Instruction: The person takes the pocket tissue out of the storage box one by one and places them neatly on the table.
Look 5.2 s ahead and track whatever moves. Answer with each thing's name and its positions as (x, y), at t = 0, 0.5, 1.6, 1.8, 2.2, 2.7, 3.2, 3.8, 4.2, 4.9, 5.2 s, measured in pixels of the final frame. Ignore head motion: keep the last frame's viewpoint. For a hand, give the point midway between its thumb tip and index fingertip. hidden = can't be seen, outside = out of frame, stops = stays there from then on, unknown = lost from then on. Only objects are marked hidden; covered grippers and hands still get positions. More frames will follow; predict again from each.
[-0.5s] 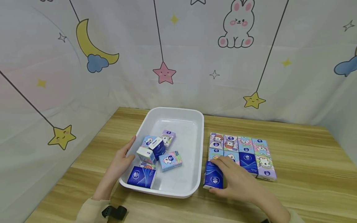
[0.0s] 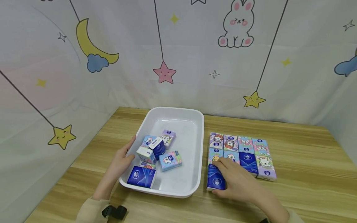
dark blue tissue pack: (216, 178) (214, 180) (212, 181) stops
right hand: (208, 174) (207, 177) (206, 177) (205, 174) (200, 163) (189, 158) (176, 158) (168, 159) (166, 160) stops

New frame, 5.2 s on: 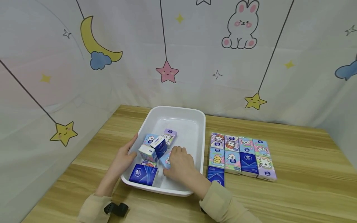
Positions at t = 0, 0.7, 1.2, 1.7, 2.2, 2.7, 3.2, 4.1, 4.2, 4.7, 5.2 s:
light blue cartoon tissue pack: (168, 160) (169, 159) (173, 159) (181, 160) (192, 165) (197, 165) (205, 169) (218, 176) (219, 176) (224, 176) (230, 177)
right hand: (167, 161) (168, 156) (171, 156) (179, 157) (187, 163) (192, 163) (200, 165) (214, 173) (215, 172) (219, 172) (225, 173)

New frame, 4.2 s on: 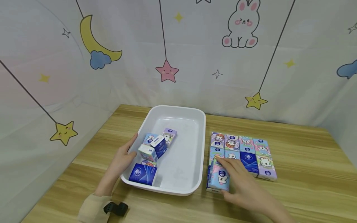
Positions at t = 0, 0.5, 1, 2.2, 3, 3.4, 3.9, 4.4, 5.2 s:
light blue cartoon tissue pack: (219, 176) (224, 176) (230, 177) (235, 182) (235, 183) (235, 183) (235, 183) (234, 176) (234, 176)
right hand: (215, 172) (219, 171) (225, 173) (229, 179) (228, 179) (228, 179) (224, 177) (213, 169) (191, 162)

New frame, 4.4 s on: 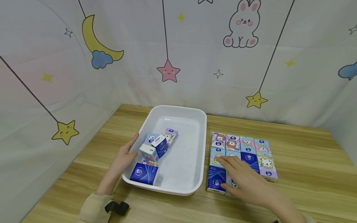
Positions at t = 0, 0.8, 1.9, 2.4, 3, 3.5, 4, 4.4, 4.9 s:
right hand: (214, 169) (192, 162) (163, 162) (154, 167) (145, 170) (142, 172) (138, 174) stops

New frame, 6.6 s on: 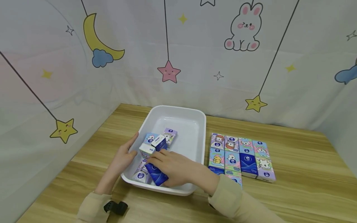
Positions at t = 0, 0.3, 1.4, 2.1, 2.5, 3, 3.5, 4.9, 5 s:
dark blue tissue pack: (157, 173) (161, 173) (175, 171) (182, 169) (185, 169) (189, 169) (192, 166) (215, 169) (216, 170)
right hand: (152, 171) (153, 170) (167, 169) (174, 167) (177, 167) (181, 167) (185, 165) (206, 167) (208, 167)

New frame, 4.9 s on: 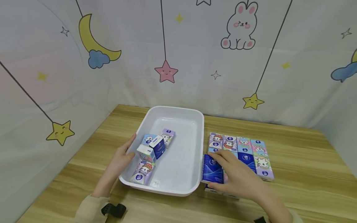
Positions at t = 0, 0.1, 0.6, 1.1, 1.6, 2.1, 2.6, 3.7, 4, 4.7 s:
dark blue tissue pack: (213, 169) (214, 170) (226, 173) (234, 175) (242, 179) (249, 180) (253, 184) stops
right hand: (205, 167) (206, 167) (217, 170) (224, 172) (232, 174) (238, 176) (241, 180) (241, 185) stops

